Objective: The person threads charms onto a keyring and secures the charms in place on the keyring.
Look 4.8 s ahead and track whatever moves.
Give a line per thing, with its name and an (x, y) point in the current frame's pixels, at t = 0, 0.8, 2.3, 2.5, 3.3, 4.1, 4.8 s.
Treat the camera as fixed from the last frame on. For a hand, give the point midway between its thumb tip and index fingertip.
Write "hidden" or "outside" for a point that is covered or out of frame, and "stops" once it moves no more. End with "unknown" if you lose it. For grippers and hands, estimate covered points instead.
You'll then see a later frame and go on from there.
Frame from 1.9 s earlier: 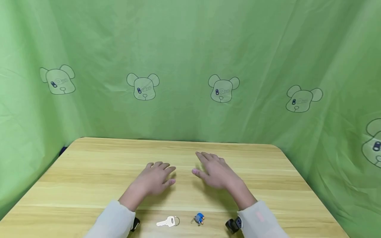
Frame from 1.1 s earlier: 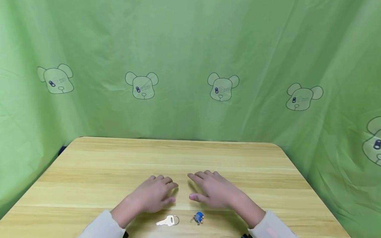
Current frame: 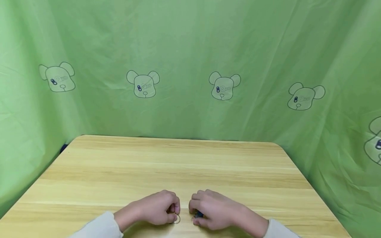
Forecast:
silver key on keyring: (175, 219) (177, 220) (175, 218) (173, 219) (180, 184) (185, 161) (189, 158)
small blue charm with metal clasp: (199, 215) hidden (198, 195) (199, 194) (199, 176) (197, 159) (198, 157)
left hand: (186, 215) (185, 215) (185, 213) (184, 213) (189, 176) (195, 155) (198, 154)
right hand: (202, 216) (203, 213) (200, 201) (200, 199) (201, 170) (201, 152) (204, 149)

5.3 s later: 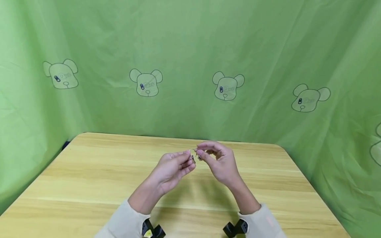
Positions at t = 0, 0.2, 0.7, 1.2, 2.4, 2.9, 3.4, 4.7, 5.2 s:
small blue charm with metal clasp: (201, 157) (201, 157) (201, 157) (202, 156) (201, 159) (201, 156) (201, 157) (203, 155) (209, 151)

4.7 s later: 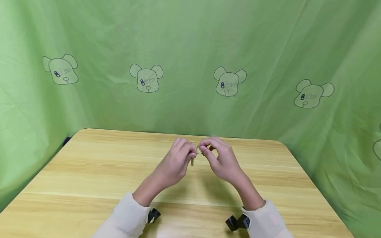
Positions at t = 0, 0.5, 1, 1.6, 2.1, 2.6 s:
silver key on keyring: (193, 157) (195, 154) (194, 148) (193, 151) (192, 153) (189, 155)
left hand: (205, 154) (204, 151) (203, 150) (202, 148) (200, 147) (198, 146)

